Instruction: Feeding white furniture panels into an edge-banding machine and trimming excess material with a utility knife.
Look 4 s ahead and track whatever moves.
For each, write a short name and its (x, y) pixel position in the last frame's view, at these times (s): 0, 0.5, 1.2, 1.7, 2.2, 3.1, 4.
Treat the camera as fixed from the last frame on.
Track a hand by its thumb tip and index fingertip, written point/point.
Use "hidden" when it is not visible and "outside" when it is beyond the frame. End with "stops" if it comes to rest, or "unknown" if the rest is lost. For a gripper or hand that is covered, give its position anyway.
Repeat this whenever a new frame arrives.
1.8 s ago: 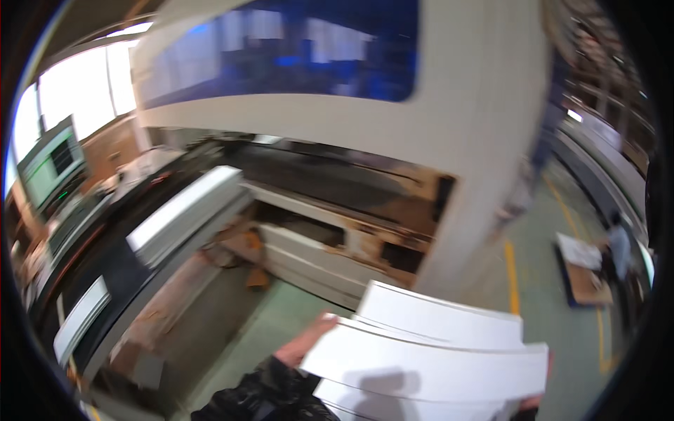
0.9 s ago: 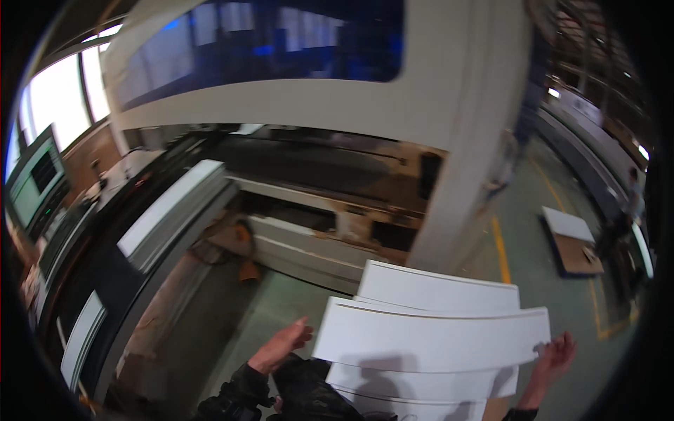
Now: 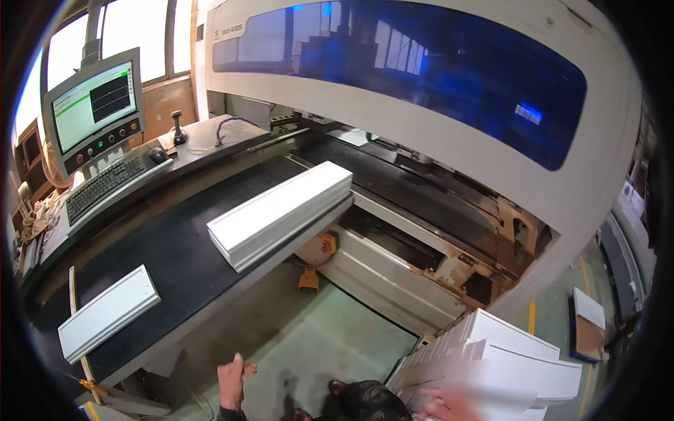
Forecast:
white grooved panel with drilled holes: (353, 137) (353, 137) (233, 186) (240, 187) (172, 259) (163, 283) (125, 295)
long white grooved panel: (280, 203) (280, 203) (280, 203) (280, 203) (280, 203) (286, 206) (252, 168)
left hand: (241, 356)/(253, 369) (184, 309)/(188, 308) (213, 193)/(197, 180) (218, 190)/(204, 183) (125, 256)/(112, 229) (183, 219)/(188, 213) (259, 194)/(248, 185)
right hand: (430, 404)/(419, 395) (314, 231)/(325, 234) (308, 188)/(321, 184) (307, 190)/(321, 191) (309, 195)/(318, 197) (321, 176)/(319, 178) (263, 165)/(267, 168)

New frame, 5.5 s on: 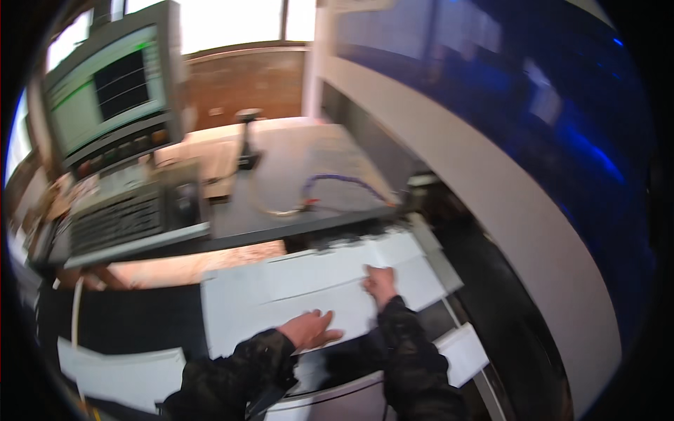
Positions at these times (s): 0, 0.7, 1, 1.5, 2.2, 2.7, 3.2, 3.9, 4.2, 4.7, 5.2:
white grooved panel with drilled holes: (126, 377) (126, 377) (125, 369) (115, 362) (95, 367) (110, 367) stops
long white grooved panel: (342, 265) (340, 324) (340, 324) hidden hidden hidden hidden hidden hidden hidden hidden
left hand: (342, 337)/(327, 318) outside unknown
right hand: (368, 265)/(371, 274) (234, 313)/(255, 324) (182, 364)/(203, 351) (169, 376)/(173, 368) (124, 392)/(125, 375) unknown

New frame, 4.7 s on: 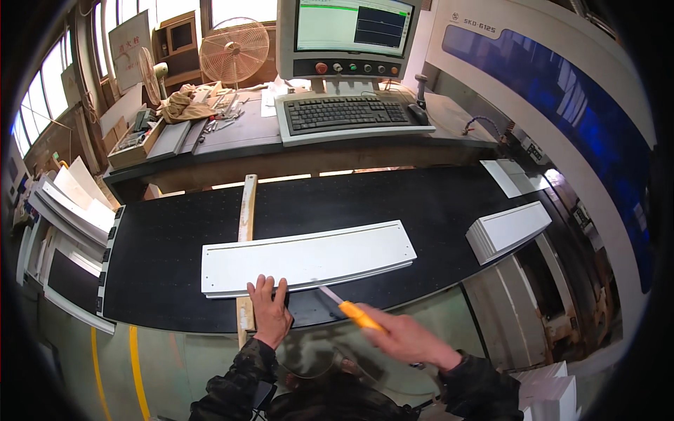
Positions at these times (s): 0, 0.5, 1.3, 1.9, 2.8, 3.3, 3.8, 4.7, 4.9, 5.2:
yellow-handled air blow gun: (356, 314) (422, 326) outside (329, 318) (240, 351) stops
left hand: (280, 305)/(284, 282) (276, 308)/(282, 285) (276, 300)/(285, 279) (271, 302)/(271, 286) (213, 369)/(225, 369) (331, 380)/(334, 383) (427, 386)/(421, 382) (482, 387)/(479, 390) (482, 387)/(479, 389) (487, 383)/(482, 384)
right hand: (365, 332)/(361, 303) (424, 343)/(425, 315) outside (344, 334)/(342, 313) (297, 353)/(296, 345) outside outside outside outside outside

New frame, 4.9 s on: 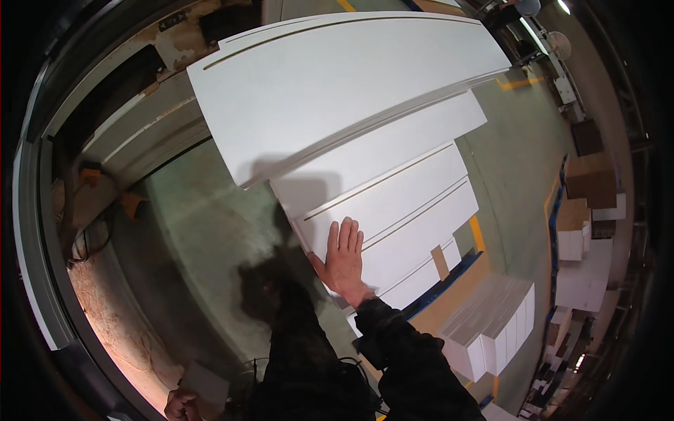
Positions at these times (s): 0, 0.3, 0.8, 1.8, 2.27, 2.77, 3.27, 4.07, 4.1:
long white grooved panel: (30, 254) (30, 254) (30, 254) (38, 240) (36, 243) (36, 240) (38, 237) (35, 242) (35, 242)
left hand: (193, 398)/(198, 395) (184, 407)/(188, 402) outside (115, 403)/(112, 402) (105, 401)/(103, 398) (106, 405)/(104, 404) stops
right hand: (313, 254)/(337, 224) (295, 259)/(305, 229) (194, 281)/(206, 272) (24, 221)/(38, 193) unknown

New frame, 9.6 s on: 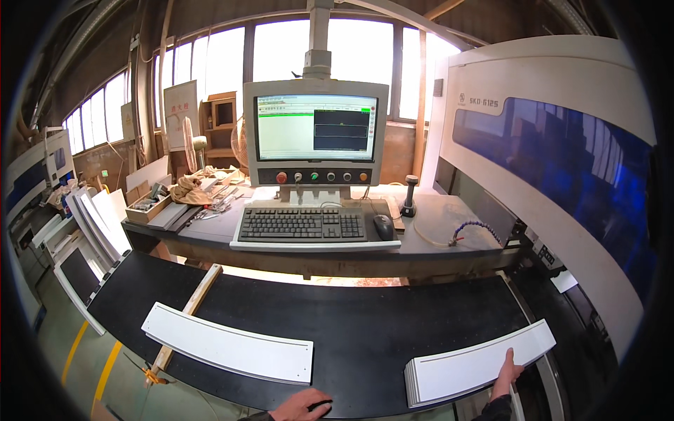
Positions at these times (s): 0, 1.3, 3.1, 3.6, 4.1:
long white grooved panel: (487, 363) (483, 363) (486, 360) (499, 360) (528, 354)
left hand: (331, 405)/(332, 399) (294, 355)/(283, 342) (295, 356)/(286, 342) (452, 357)/(466, 375) (513, 348)/(523, 370)
right hand: (512, 351)/(517, 364) (510, 353)/(519, 370) (512, 352)/(521, 370) (512, 352)/(519, 372) (518, 359)/(527, 377)

